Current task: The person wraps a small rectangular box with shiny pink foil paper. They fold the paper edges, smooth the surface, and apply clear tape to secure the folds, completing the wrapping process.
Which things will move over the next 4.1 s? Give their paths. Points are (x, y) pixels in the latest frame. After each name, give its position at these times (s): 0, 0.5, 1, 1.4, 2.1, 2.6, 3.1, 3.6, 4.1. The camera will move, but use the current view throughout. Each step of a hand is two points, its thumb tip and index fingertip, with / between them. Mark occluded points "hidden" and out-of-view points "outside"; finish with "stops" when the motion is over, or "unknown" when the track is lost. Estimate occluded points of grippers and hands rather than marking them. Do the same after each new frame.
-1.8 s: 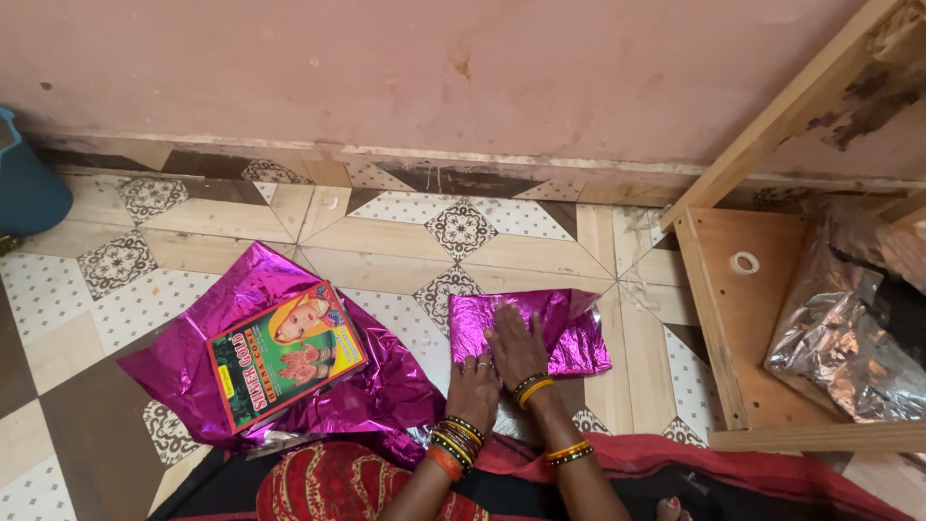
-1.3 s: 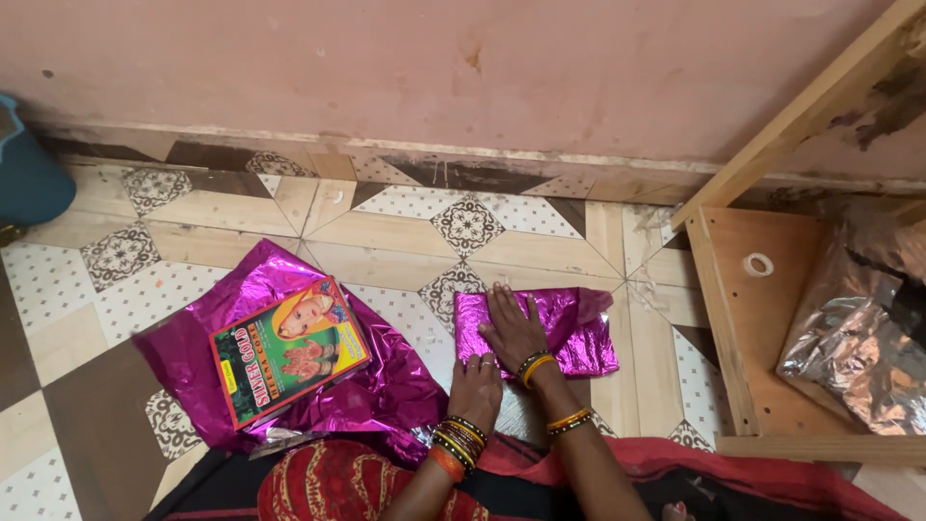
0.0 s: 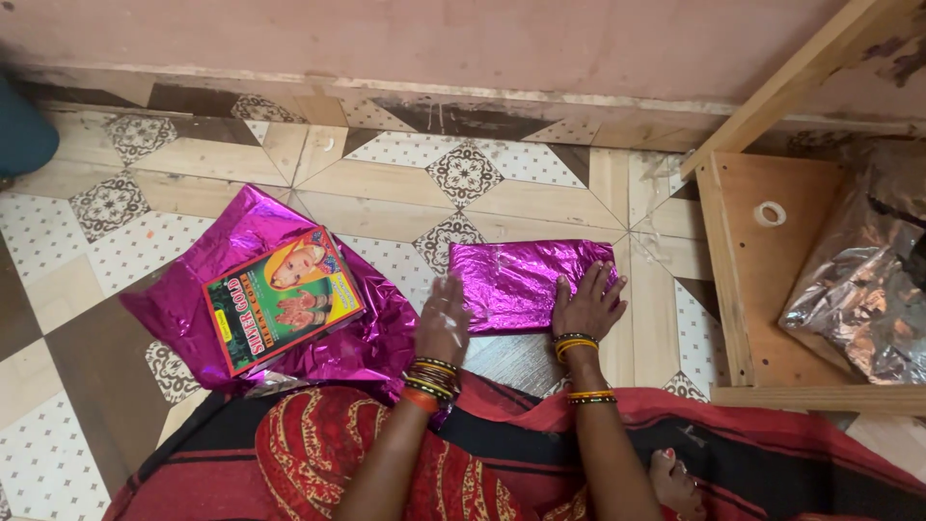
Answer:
left hand: (470, 305)/(460, 270) (505, 352)/(480, 296) (500, 358)/(477, 298) (502, 373)/(476, 315) (491, 363)/(473, 309) (487, 359)/(473, 310) (490, 365)/(472, 310) (490, 368)/(470, 317) (467, 351)/(471, 322)
right hand: (562, 278)/(600, 261) (564, 280)/(601, 262) (518, 290)/(523, 275) (497, 312)/(494, 302) (490, 352)/(479, 338) (482, 342)/(489, 342) (495, 319)/(494, 321) (487, 316)/(496, 315) (487, 314)/(491, 314)

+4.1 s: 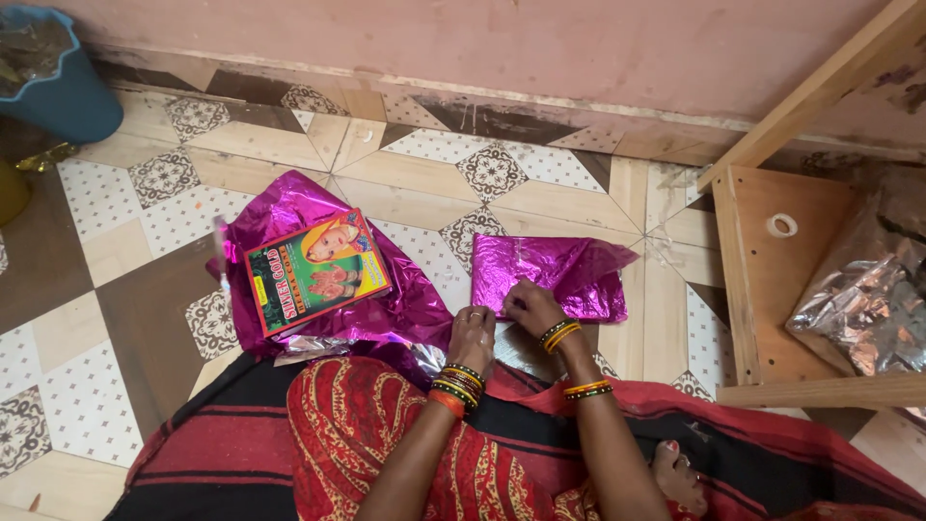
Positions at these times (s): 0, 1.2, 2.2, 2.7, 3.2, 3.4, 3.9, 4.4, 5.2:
box wrapped in pink foil: (548, 278) (548, 278) (548, 278) (548, 278) (550, 281) (547, 279) (538, 276) (521, 275) (515, 279)
small piece of clear tape: hidden (500, 308) (532, 272) (594, 295) hidden hidden hidden hidden hidden
left hand: (485, 339)/(490, 311) (491, 342)/(494, 308) (490, 325)/(489, 299) (482, 303)/(472, 286) (503, 303)/(482, 275) (496, 300)/(472, 277) (501, 301)/(467, 264) (499, 288)/(446, 252) (568, 282)/(553, 246)
right hand: (507, 305)/(510, 305) (503, 307)/(509, 299) (534, 273)/(537, 270) (580, 291)/(594, 292) (586, 295)/(639, 287) (589, 290)/(614, 293) (583, 292)/(589, 295) (563, 296)/(570, 303) (577, 272)/(582, 280)

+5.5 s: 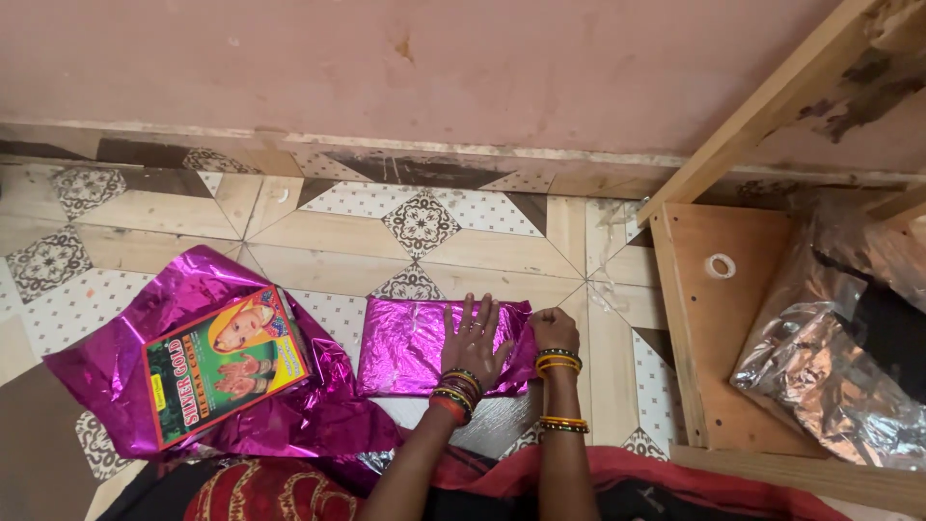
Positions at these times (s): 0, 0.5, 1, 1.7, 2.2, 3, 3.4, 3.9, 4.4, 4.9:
box wrapped in pink foil: (446, 346) (443, 349) (450, 342) (406, 404) (451, 388) (460, 407) (455, 406) (461, 355) (458, 353) (448, 343)
small piece of clear tape: hidden hidden hidden hidden hidden (551, 363) (548, 346) (573, 322) (549, 327) (429, 365)
left hand: (511, 341)/(493, 300) (513, 330)/(492, 283) (498, 300)/(477, 266) (379, 343)/(369, 323) (425, 345)/(420, 318) (440, 372)/(432, 350) (439, 364)/(432, 346) (422, 349)/(426, 318) (429, 332)/(429, 317) (433, 326)/(427, 301)
right hand: (531, 316)/(536, 321) (494, 383)/(503, 424) (488, 361)/(499, 367) (468, 344)/(483, 324) (519, 352)/(527, 303) (553, 370)/(556, 360) (556, 346)/(563, 346) (589, 327)/(582, 321) (556, 329)/(552, 331) (438, 366)/(436, 363)

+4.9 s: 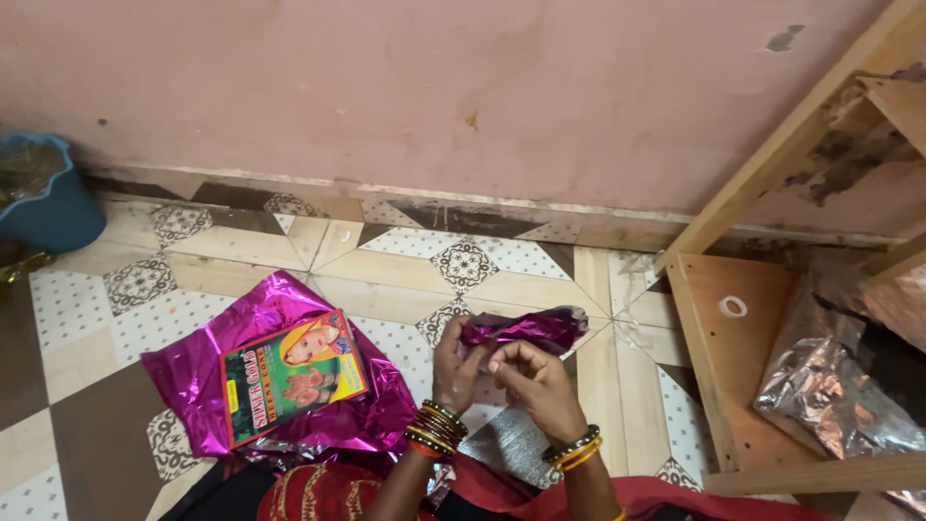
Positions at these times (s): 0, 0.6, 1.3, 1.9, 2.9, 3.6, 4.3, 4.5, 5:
small piece of clear tape: (489, 368) (466, 378) hidden hidden hidden hidden hidden hidden hidden
right hand: (497, 369)/(494, 367) (472, 377)/(474, 375) (550, 356)/(605, 298) (551, 335)/(554, 313) (551, 330)/(552, 314) (584, 337)/(577, 323) (584, 332)/(602, 304) (555, 333)/(561, 305) (559, 333)/(553, 316)

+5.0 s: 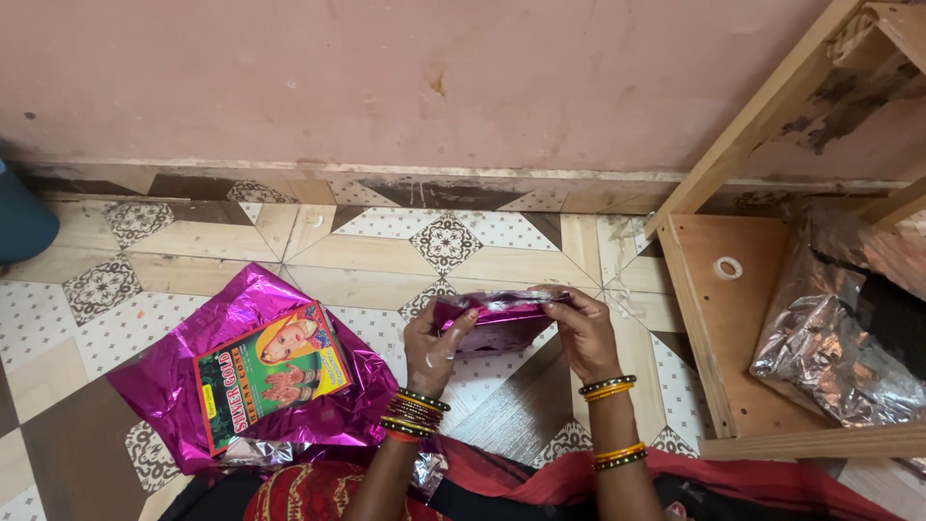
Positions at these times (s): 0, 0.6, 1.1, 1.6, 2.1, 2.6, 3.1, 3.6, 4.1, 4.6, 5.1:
left hand: (473, 314)/(470, 310) (467, 314)/(466, 309) (469, 315)/(469, 308) (458, 316)/(464, 315) (462, 324)/(465, 319) (466, 322)/(466, 318) (487, 329)/(433, 288) (470, 320)/(465, 318) (468, 323)/(464, 313) (468, 323)/(466, 315) (457, 315)/(456, 299)
right hand: (549, 307)/(542, 290) (545, 306)/(541, 288) (547, 315)/(543, 303) (550, 312)/(545, 304) (541, 321)/(545, 293) (529, 320)/(546, 275) (535, 313)/(536, 294) (532, 316)/(535, 299) (533, 316)/(535, 301) (538, 314)/(539, 293) (546, 309)/(547, 287)

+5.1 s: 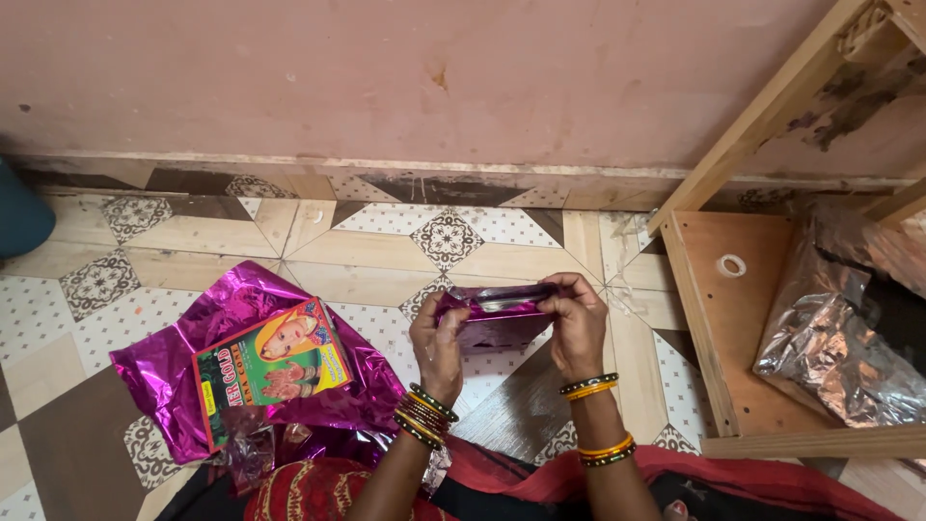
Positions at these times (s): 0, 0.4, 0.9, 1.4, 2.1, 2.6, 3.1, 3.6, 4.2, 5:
left hand: (456, 308)/(454, 293) (457, 309)/(462, 305) (457, 314)/(460, 304) (451, 316)/(454, 307) (456, 313)/(452, 309) (461, 315)/(459, 309) (471, 312)/(458, 297) (451, 318)/(448, 316) (440, 325)/(443, 321) (465, 318)/(442, 326)
right hand: (546, 303)/(547, 280) (551, 305)/(551, 296) (558, 298)/(551, 291) (558, 304)/(551, 299) (504, 311)/(542, 288) (509, 309)/(529, 293) (506, 310)/(526, 295) (512, 308)/(528, 299) (538, 308)/(542, 304) (539, 296)/(542, 304)

